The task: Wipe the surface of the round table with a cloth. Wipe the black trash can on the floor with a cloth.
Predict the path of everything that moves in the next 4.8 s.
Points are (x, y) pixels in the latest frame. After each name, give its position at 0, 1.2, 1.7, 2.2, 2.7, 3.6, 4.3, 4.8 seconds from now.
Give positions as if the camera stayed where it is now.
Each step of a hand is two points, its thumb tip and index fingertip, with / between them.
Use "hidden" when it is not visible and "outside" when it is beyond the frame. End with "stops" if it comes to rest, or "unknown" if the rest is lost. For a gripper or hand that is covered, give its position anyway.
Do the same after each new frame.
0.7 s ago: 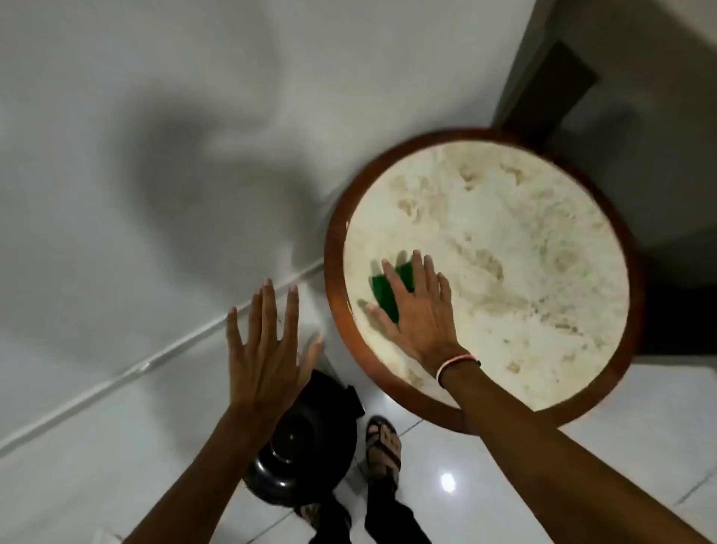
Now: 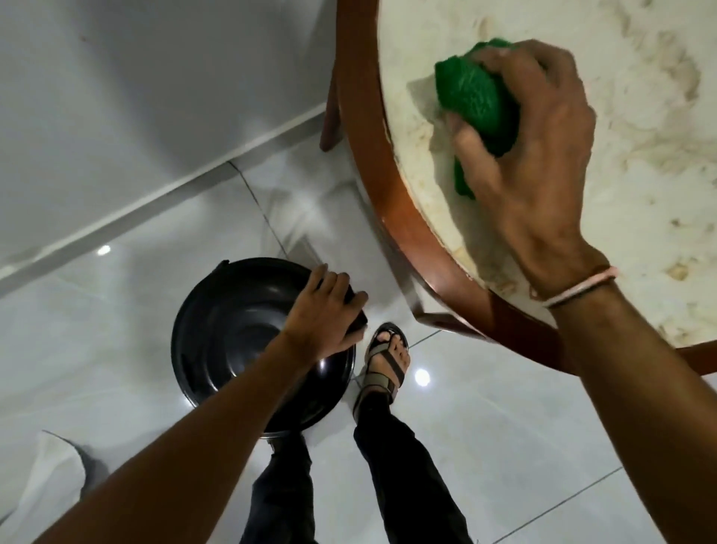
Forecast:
green cloth: (479, 110) (250, 283) (233, 271) (244, 259) (246, 288) (230, 298) (250, 311) (238, 365)
black lidded trash can: (264, 345) (163, 365) (160, 352) (147, 335) (155, 331) (164, 331) (187, 345) (179, 371)
left hand: (360, 330)/(352, 295) (140, 363)/(146, 322) (86, 357)/(104, 318) (33, 317)/(49, 281) (50, 302)/(60, 263) (38, 290)/(51, 257) (109, 318)/(109, 281) (117, 383)/(82, 353)
right hand: (463, 121)/(480, 60) (244, 284)/(250, 264) (228, 267)/(237, 247) (238, 257)/(256, 242) (240, 290)/(254, 271) (231, 302)/(222, 284) (238, 303)/(250, 287) (227, 371)/(237, 349)

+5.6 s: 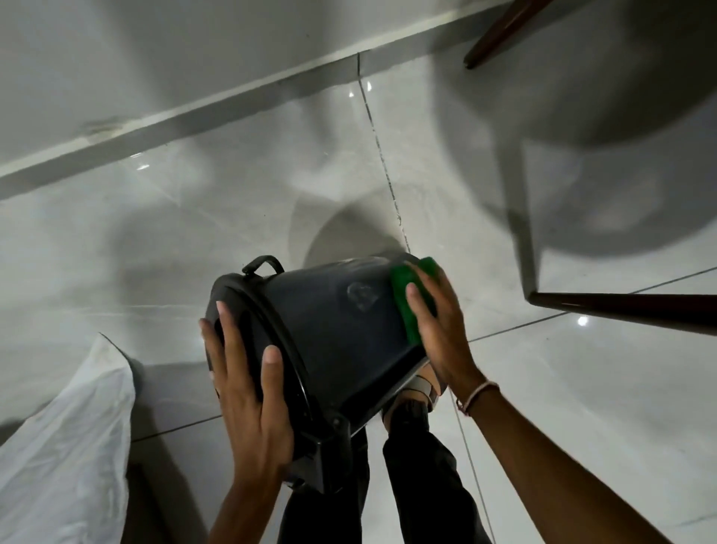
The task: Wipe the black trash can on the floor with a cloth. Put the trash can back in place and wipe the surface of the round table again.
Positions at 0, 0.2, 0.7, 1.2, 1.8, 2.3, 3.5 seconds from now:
green cloth: (413, 295) (343, 367) (339, 381) (316, 381) (360, 387) (348, 390) outside
black lidded trash can: (319, 350) (328, 359) (314, 370) (307, 380) (321, 375) (325, 384) (377, 265)
left hand: (268, 352)/(223, 307) (274, 369)/(246, 311) (282, 370)/(263, 307) (282, 405)/(256, 329) (299, 406)/(279, 334) (311, 418)/(305, 348) (373, 128)/(350, 140)
right hand: (405, 284)/(404, 261) (334, 380)/(325, 336) (323, 396)/(327, 344) (298, 398)/(297, 343) (345, 392)/(345, 351) (325, 404)/(335, 351) outside/(705, 68)

